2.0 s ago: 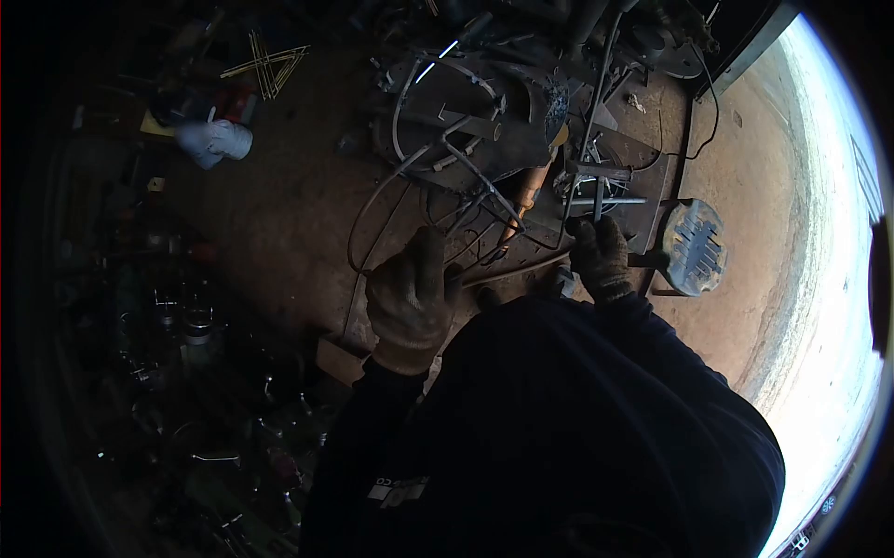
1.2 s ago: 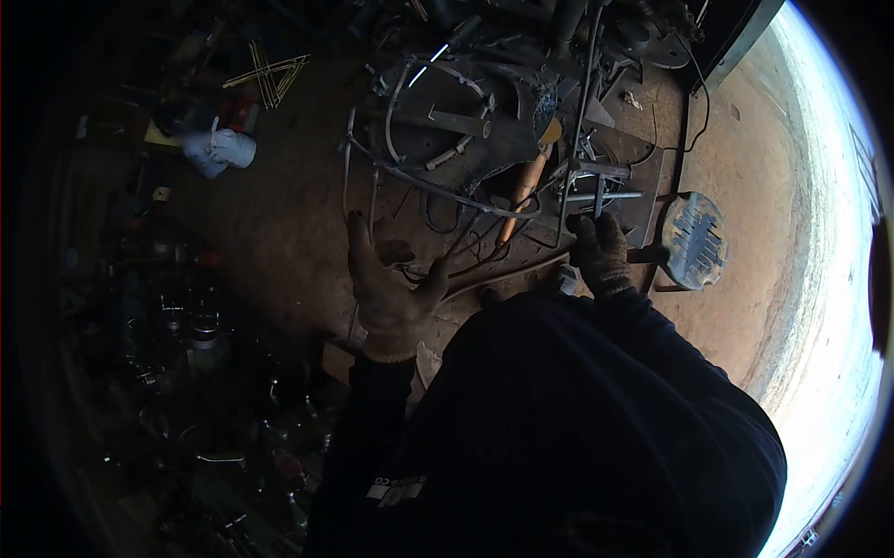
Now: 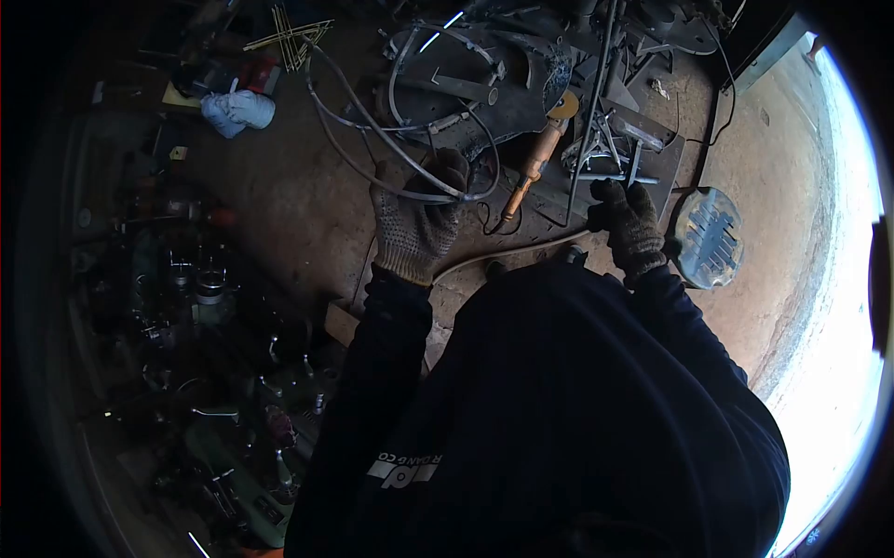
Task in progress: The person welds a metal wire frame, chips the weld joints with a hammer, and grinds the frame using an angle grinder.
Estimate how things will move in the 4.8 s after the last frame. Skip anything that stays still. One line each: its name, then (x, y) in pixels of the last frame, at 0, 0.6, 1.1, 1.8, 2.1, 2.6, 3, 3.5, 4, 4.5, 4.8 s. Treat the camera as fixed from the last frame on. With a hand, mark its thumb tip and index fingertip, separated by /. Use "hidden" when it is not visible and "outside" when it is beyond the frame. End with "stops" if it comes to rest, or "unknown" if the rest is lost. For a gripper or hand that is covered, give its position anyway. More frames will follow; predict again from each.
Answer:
curved metal wire frame: (401, 137) (420, 136) (436, 140) (438, 102) (442, 93) (435, 98) (444, 104) (445, 101) (450, 103) (432, 110) (437, 113)
metal chipping hammer: (636, 153) (575, 113) (593, 95) (569, 158) (545, 160) (499, 162) (499, 165) (497, 165) (494, 169) (522, 141) (509, 141)
left hand: (376, 164)/(444, 153) (415, 151)/(483, 140) (384, 181)/(418, 162) (446, 162)/(403, 115) (438, 156)/(403, 110) (435, 165)/(401, 112) (442, 164)/(406, 109) (442, 159)/(398, 100) (448, 163)/(404, 106) (436, 167)/(399, 118) (436, 172)/(399, 120)
right hand: (608, 183)/(602, 189) (529, 167)/(530, 157) (538, 134)/(535, 133) (570, 191)/(572, 196) (550, 195)/(555, 201) (496, 199)/(503, 195) (500, 199)/(510, 197) (502, 200)/(507, 195) (501, 196)/(505, 194) (506, 183)/(509, 184) (499, 188)/(507, 179)

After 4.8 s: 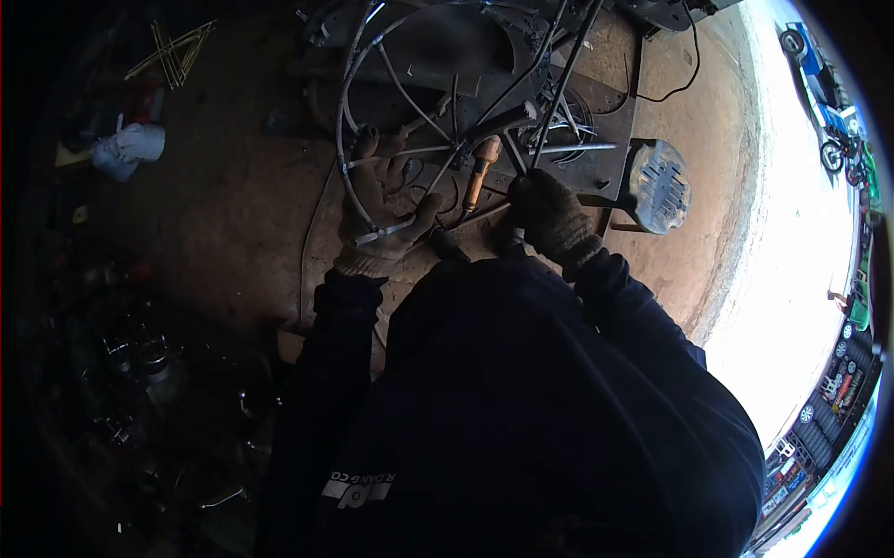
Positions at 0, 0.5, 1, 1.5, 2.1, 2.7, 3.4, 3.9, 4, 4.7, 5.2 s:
curved metal wire frame: (430, 119) (422, 122) (414, 121) (423, 123) (439, 126) (433, 126) (422, 121) (415, 114) (413, 113) (411, 112) (450, 135)
metal chipping hammer: (510, 142) (497, 151) (512, 140) (543, 137) (519, 162) (510, 149) (519, 141) (520, 135) (526, 138) (528, 132) (524, 126)
left hand: (438, 196)/(378, 132) (433, 196)/(378, 136) (433, 203)/(371, 140) (449, 202)/(381, 138) (451, 205)/(394, 145) (451, 208)/(393, 148) (450, 197)/(388, 135) (439, 190)/(373, 136) (432, 186)/(374, 137) (439, 194)/(373, 136) (468, 208)/(402, 147)
right hand: (507, 200)/(513, 188) (514, 222)/(498, 188) (508, 215)/(505, 186) (527, 200)/(529, 189) (518, 209)/(522, 201) (521, 211)/(519, 193) (534, 202)/(528, 180) (530, 190)/(531, 179) (534, 184)/(536, 180) (536, 180)/(534, 175) (543, 187)/(538, 168)

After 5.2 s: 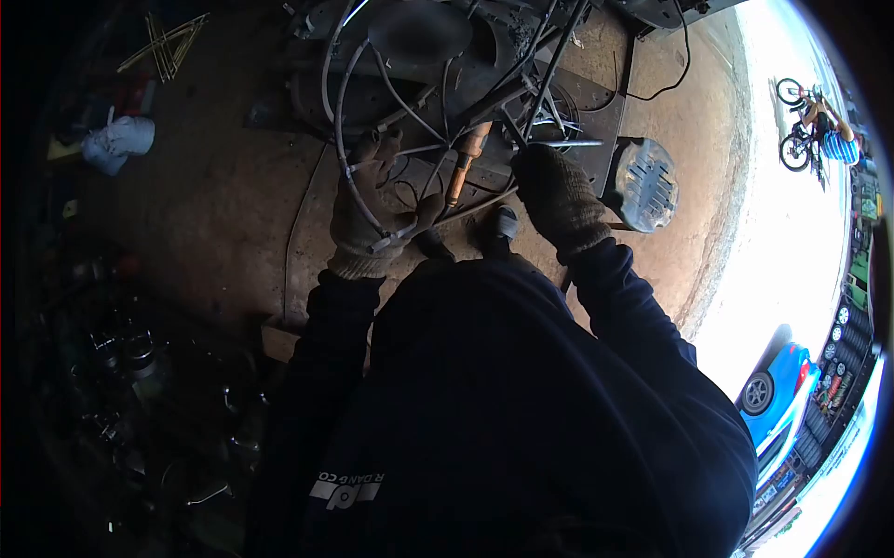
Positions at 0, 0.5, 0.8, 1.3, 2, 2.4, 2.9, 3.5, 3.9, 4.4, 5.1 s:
curved metal wire frame: (426, 126) (440, 129) (442, 133) (467, 127) (469, 128) (439, 130) (427, 126) (429, 132) (459, 136) stops
metal chipping hammer: (504, 119) (495, 131) (499, 132) (497, 131) (498, 135) (481, 124) (487, 123) (496, 125) (504, 123) (488, 132) (509, 108)
left hand: (444, 200)/(377, 138) (452, 202)/(398, 142) (453, 206)/(398, 138) (469, 215)/(413, 143) (471, 218)/(415, 144) (438, 197)/(392, 130) (439, 197)/(382, 127) (441, 198)/(396, 135) (462, 213)/(414, 144) (467, 215)/(412, 151) (467, 220)/(409, 157)
right hand: (523, 180)/(517, 161) (505, 187)/(507, 178) (519, 186)/(512, 167) (514, 181)/(516, 173) (515, 179)/(513, 168) (515, 164)/(514, 153) (516, 162)/(518, 153) (518, 177)/(519, 165) (515, 185)/(512, 173) (510, 170)/(514, 162) (511, 167)/(516, 160)

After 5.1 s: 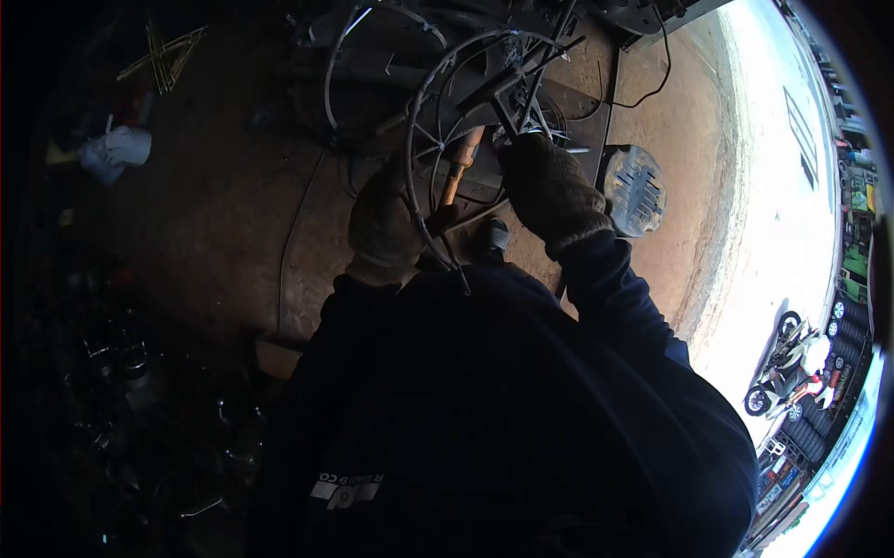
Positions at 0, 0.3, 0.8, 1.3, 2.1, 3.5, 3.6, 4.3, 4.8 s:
curved metal wire frame: (458, 133) (450, 134) (451, 120) (448, 105) (418, 106) (409, 97) (399, 102) (285, 121) (311, 80)
metal chipping hammer: (500, 110) (478, 130) (489, 118) (464, 171) (457, 172) (477, 152) (462, 151) (449, 43) (412, 15)
left hand: (463, 215)/(409, 152) (454, 215)/(396, 157) (463, 208)/(385, 131) (443, 189)/(371, 129) (441, 181)/(357, 119) (436, 295)/(238, 137) (422, 303)/(217, 146) (312, 325)/(128, 199) (314, 266)/(161, 133)
right hand: (503, 164)/(508, 159) (498, 176)/(499, 170) (509, 172)/(513, 159) (508, 187)/(503, 172) (496, 191)/(500, 182) (506, 190)/(511, 182) (496, 187)/(503, 179) (460, 63)/(465, 54) (428, 31)/(440, 22)

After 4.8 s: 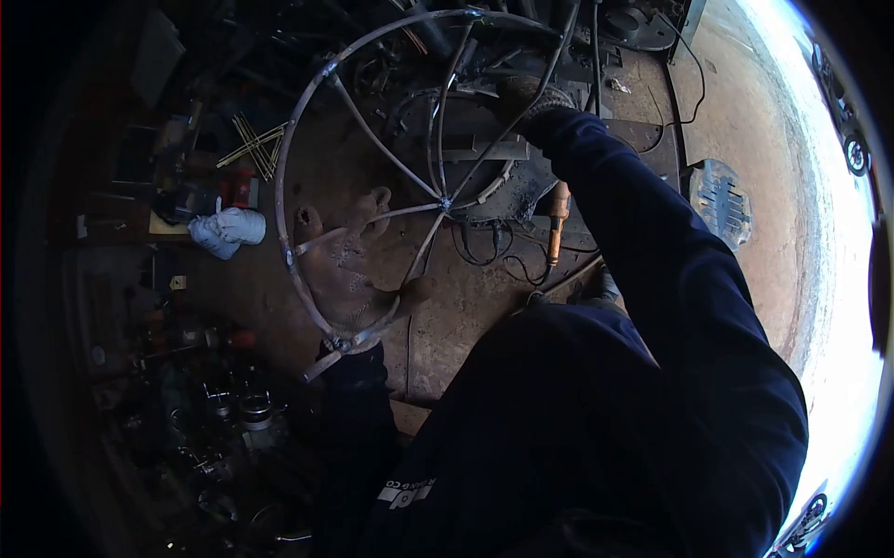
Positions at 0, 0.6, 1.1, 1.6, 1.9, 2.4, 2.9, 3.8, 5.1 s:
curved metal wire frame: (405, 167) (543, 134) (534, 106) (532, 110) (540, 106) (547, 112) (561, 119) (542, 107) (542, 107)
metal chipping hammer: (472, 92) (461, 56) stops
orange angle grinder: (560, 206) (560, 206) (560, 206) (560, 206) (560, 206) (560, 206) (560, 206) (560, 206) (568, 258)
left hand: (427, 292)/(308, 205) (528, 229)/(514, 122) (541, 164)/(572, 118) (545, 163)/(574, 111) (551, 160)/(578, 107) (552, 157)/(578, 104) (540, 163)/(563, 116) (579, 339)/(587, 331) (583, 273)/(571, 241)
right hand: (486, 107)/(493, 96) (621, 240)/(636, 223) (643, 285)/(649, 286) (648, 256)/(652, 256) (658, 256)/(661, 257) (664, 292)/(668, 294) (587, 354)/(593, 357) (585, 405)/(579, 407) (579, 398)/(587, 397)

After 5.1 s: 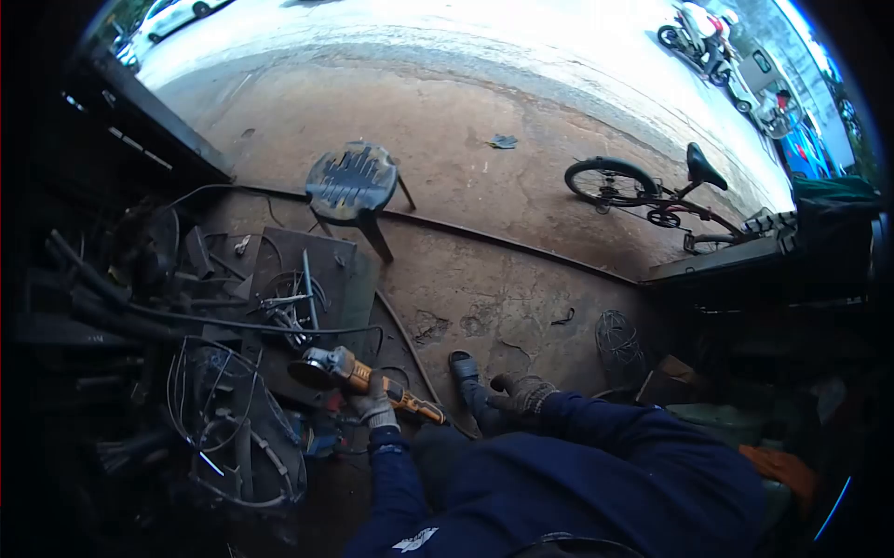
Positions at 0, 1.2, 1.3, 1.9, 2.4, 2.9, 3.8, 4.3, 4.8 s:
curved metal wire frame: (214, 391) (214, 391) (214, 391) (214, 391) (214, 391) (208, 387) (207, 366) (213, 359) (224, 349)
orange angle grinder: (360, 379) (359, 373) (364, 368) (410, 342) (332, 412) (365, 373) (367, 357) (347, 375) (331, 357)
left hand: (374, 370)/(345, 372) (406, 389)/(387, 344) (409, 383)/(387, 342) (456, 336)/(435, 316) (409, 428)/(373, 399) (170, 394)/(137, 386) (196, 409)/(149, 375) (193, 392)/(148, 360) (196, 380)/(159, 353)
right hand: (494, 399)/(500, 381) (448, 445)/(431, 411) (450, 437)/(437, 409) (406, 371)/(394, 316) (332, 403)/(327, 364) (358, 378)/(360, 340) (368, 378)/(362, 333) (344, 392)/(338, 346) (330, 378)/(324, 322)

